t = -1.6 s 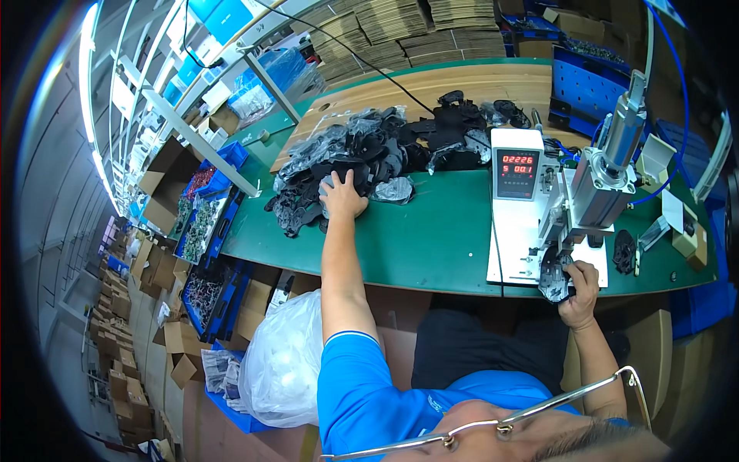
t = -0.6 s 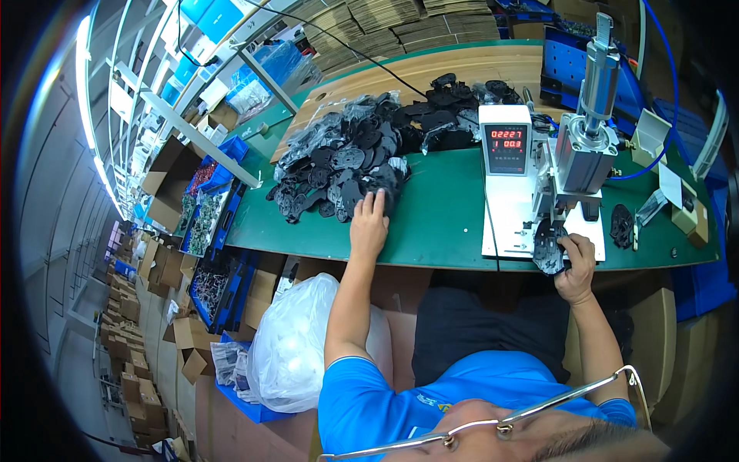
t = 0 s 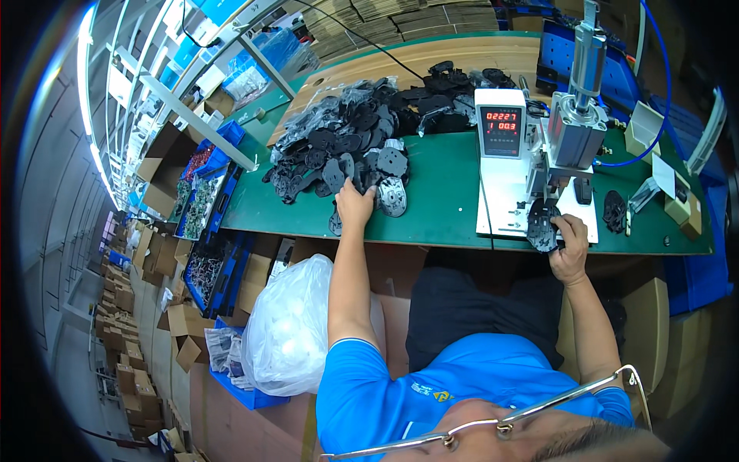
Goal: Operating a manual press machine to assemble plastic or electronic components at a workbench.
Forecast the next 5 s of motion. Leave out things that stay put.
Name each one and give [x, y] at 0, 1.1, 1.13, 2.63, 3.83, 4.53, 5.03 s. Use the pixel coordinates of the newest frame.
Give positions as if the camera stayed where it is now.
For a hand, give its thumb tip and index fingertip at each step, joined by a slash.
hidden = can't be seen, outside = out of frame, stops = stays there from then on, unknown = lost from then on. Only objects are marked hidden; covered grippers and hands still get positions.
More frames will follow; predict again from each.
black oval plastic plate: [543, 226] [568, 255] [576, 261] hidden hidden hidden hidden
black oval plastic plate: [363, 182] [436, 239] [437, 240] [541, 229] stops
black oval plastic plate: [336, 222] [336, 222] [336, 222] [336, 222] [352, 225] [409, 235] [453, 244]
left hand: [372, 188]/[348, 178] [432, 254]/[433, 237] [431, 253]/[433, 236] [521, 235]/[541, 220] [366, 238]/[345, 229] [405, 238]/[403, 227] [459, 246]/[458, 240]
right hand: [557, 243]/[556, 219] [579, 269]/[579, 248] [586, 275]/[587, 255] [552, 243]/[550, 219] stops

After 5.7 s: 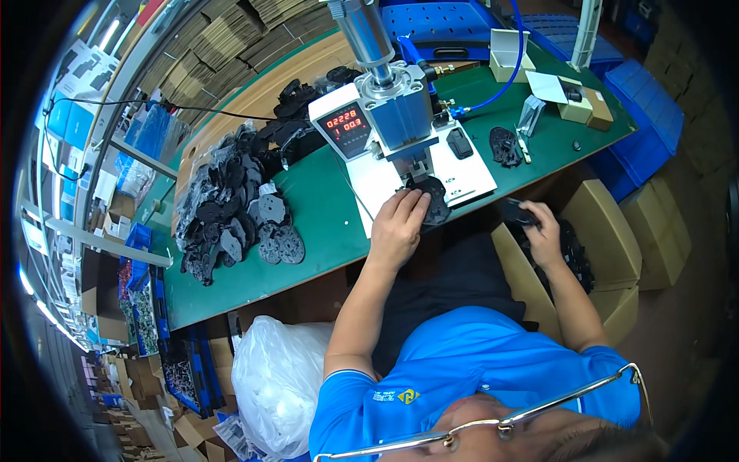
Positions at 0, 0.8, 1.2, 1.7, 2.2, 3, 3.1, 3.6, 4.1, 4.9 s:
black oval plastic plate: [430, 200] [426, 201] [424, 209] [424, 203] [425, 202] [473, 194] [500, 208] [548, 264] hidden hidden
black oval plastic plate: [290, 245] [290, 245] [290, 245] [287, 240] [282, 244] [428, 217] [431, 207] [433, 202] [433, 201] [428, 205]
left hand: [413, 218]/[426, 196] [415, 219]/[427, 198] [411, 224]/[415, 197] [300, 246]/[282, 246] [282, 249]/[282, 242] [404, 226]/[413, 215] [411, 217]/[419, 205] [417, 219]/[426, 200] [415, 219]/[427, 198] [414, 228]/[422, 195]
right hand: [524, 224]/[522, 206] [486, 215]/[481, 189] [454, 207]/[440, 190] [451, 206]/[439, 190] [451, 209]/[438, 192] [477, 199]/[477, 188] [502, 213]/[502, 202] [555, 271]/[557, 245] [470, 214]/[460, 187] [452, 215]/[433, 192]

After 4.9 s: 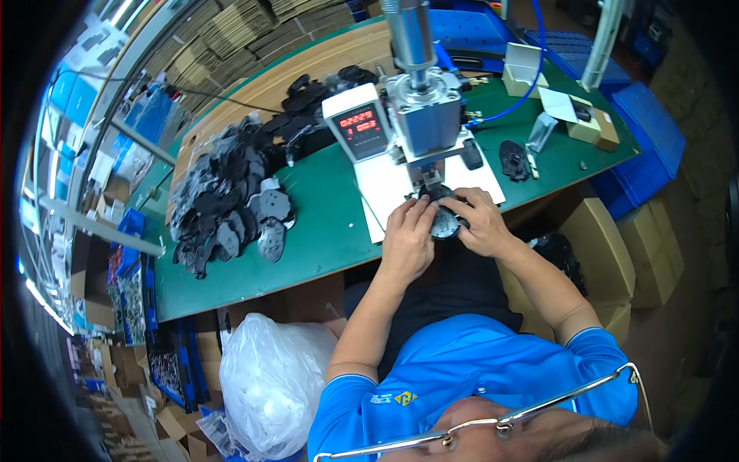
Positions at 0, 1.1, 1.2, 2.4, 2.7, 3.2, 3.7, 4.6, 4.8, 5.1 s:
black oval plastic plate: [442, 213] [443, 210] [443, 209] [443, 207] [489, 210] [565, 282] hidden hidden hidden hidden
black oval plastic plate: [271, 241] [274, 233] [306, 232] [400, 215] [440, 213] stops
left hand: [424, 234]/[436, 201] [276, 238]/[268, 237] [304, 234]/[301, 226] [386, 238]/[397, 215] [419, 235]/[438, 210] [436, 226]/[445, 207] [431, 225]/[442, 207] [324, 197]/[300, 181] [302, 198]/[274, 193] [276, 205]/[268, 205]
right hand: [463, 224]/[446, 200] [455, 222]/[447, 200] [457, 222]/[447, 200] [460, 218]/[448, 198] [497, 218]/[491, 200] [568, 282]/[571, 274] [542, 256]/[547, 234] [466, 219]/[454, 199] stops

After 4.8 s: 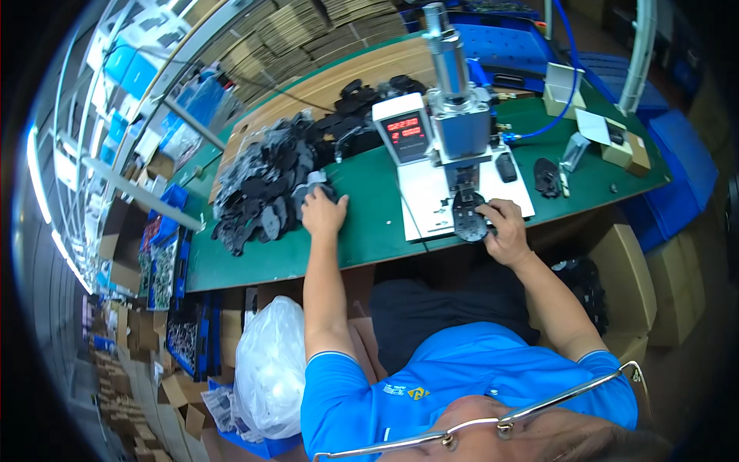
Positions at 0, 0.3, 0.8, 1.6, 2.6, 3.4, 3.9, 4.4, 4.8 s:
black oval plastic plate: [320, 194] [321, 202] [368, 233] [415, 241] [470, 217] [469, 217] [470, 217] [468, 217] [487, 207]
black oval plastic plate: hidden hidden [327, 208] [327, 208] [327, 208] [319, 202] [318, 211] [370, 228] [425, 231]
left hand: [340, 197]/[314, 190] [315, 200]/[308, 200] [351, 238]/[341, 234] [405, 256]/[412, 237] [461, 233]/[469, 214] [353, 206]/[331, 193] [321, 219]/[317, 209] [364, 223]/[364, 214] [418, 236]/[421, 221]
right hand: [490, 229]/[480, 209] [491, 230]/[480, 210] [492, 230]/[481, 210] [496, 225]/[492, 208] [552, 270]/[556, 247] [487, 231]/[481, 210] [488, 232]/[480, 210] [485, 230]/[479, 211] [493, 217]/[493, 201]

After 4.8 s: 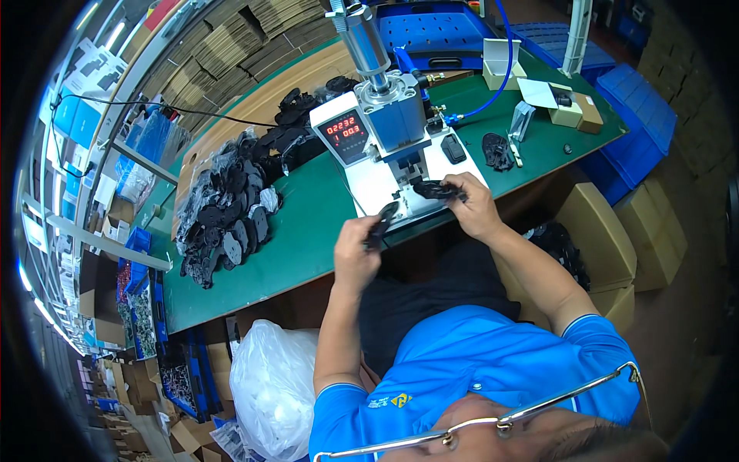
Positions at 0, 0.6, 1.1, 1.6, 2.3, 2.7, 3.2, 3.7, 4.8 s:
black oval plastic plate: [439, 191] [557, 261] hidden hidden hidden hidden hidden hidden hidden
black oval plastic plate: [380, 226] [424, 203] [424, 204] [422, 206] [418, 205] [420, 204] [422, 202] [530, 227] hidden
black oval plastic plate: [260, 224] [260, 224] [260, 224] [260, 224] [254, 218] [317, 241] [351, 251] [422, 205] [427, 201]
left hand: [376, 233]/[375, 217] [413, 219]/[421, 200] [412, 221]/[419, 201] [407, 228]/[417, 202] [263, 230]/[257, 227] [326, 249]/[314, 245] [344, 265]/[346, 249] [409, 220]/[418, 201] [414, 222]/[419, 198]
right hand: [448, 200]/[445, 184] [553, 264]/[558, 252] [496, 230]/[493, 207] [446, 211]/[432, 194] [446, 212]/[433, 195] [450, 212]/[436, 193] [446, 209]/[434, 192] [524, 228]/[526, 223] [486, 221]/[482, 196]

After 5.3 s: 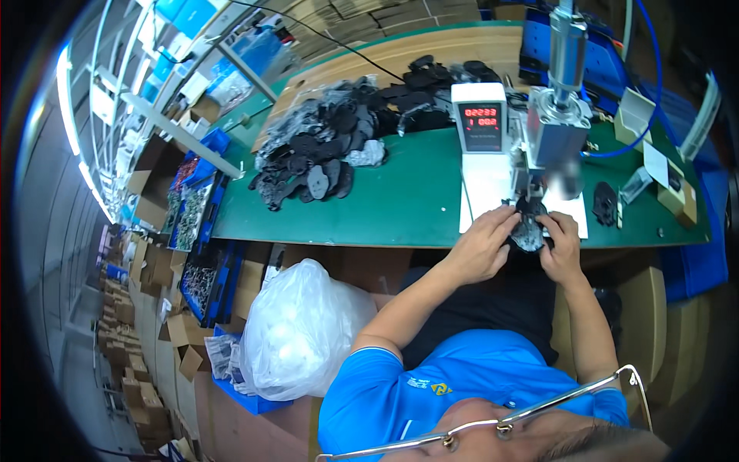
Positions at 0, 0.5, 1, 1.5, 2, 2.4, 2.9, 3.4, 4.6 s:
black oval plastic plate: [529, 225] [527, 223] [525, 225] [528, 223] [548, 217] [599, 283] hidden hidden hidden
black oval plastic plate: [318, 181] [312, 178] [339, 184] [427, 210] [478, 222] [528, 222] [528, 223] [529, 227] [525, 222]
black oval plastic plate: [344, 180] [344, 180] [344, 180] [344, 180] [344, 180] [344, 180] [344, 180] [344, 180] [401, 211]
left hand: [502, 243]/[512, 213] [323, 173]/[296, 180] [340, 187]/[325, 180] [428, 213]/[419, 194] [457, 235]/[473, 218] [502, 234]/[526, 218] [506, 234]/[524, 219] [504, 239]/[524, 217] [392, 212]/[381, 205]
right hand: [545, 241]/[540, 218] [540, 240]/[538, 217] [539, 238]/[535, 217] [538, 239]/[535, 217] [544, 229]/[545, 213] [596, 292]/[601, 280] [591, 307]/[601, 286] [543, 237]/[539, 218] [540, 236]/[537, 218]

